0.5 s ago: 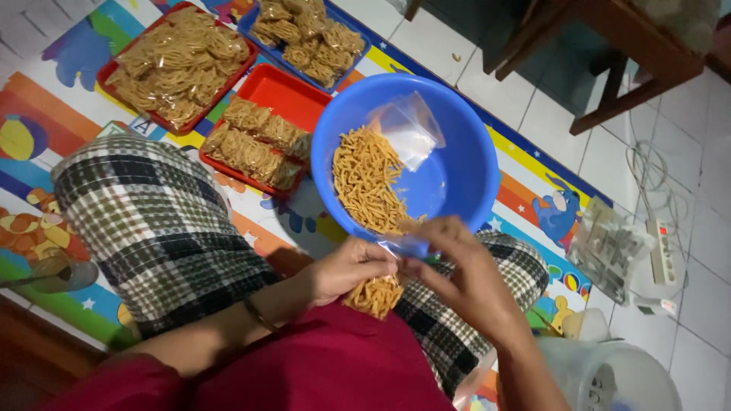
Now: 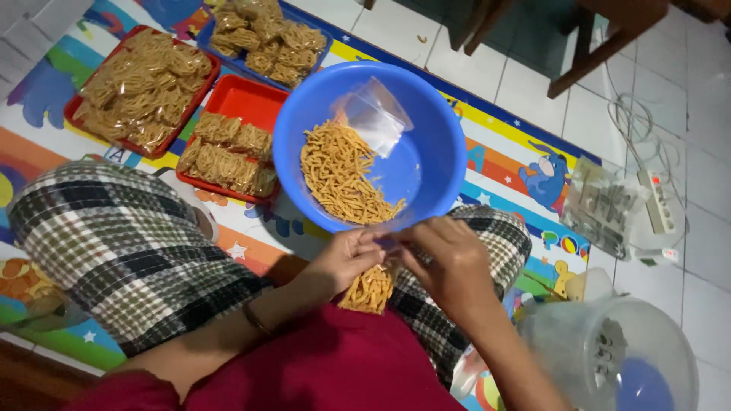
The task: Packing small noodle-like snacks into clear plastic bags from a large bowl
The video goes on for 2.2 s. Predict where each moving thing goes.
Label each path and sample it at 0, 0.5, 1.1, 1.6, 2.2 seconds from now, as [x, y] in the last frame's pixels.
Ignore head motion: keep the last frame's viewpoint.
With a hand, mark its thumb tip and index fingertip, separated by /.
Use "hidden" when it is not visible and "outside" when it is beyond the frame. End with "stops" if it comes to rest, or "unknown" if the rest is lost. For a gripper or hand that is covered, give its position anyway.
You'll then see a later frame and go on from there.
left hand: [387, 258]/[392, 234] [380, 273]/[393, 277] [383, 272]/[401, 255] [382, 279]/[396, 262] [374, 270]/[390, 261]
right hand: [394, 244]/[396, 241] [395, 249]/[408, 248] [418, 267]/[424, 266] [408, 262]/[418, 264] [486, 223]/[480, 227]

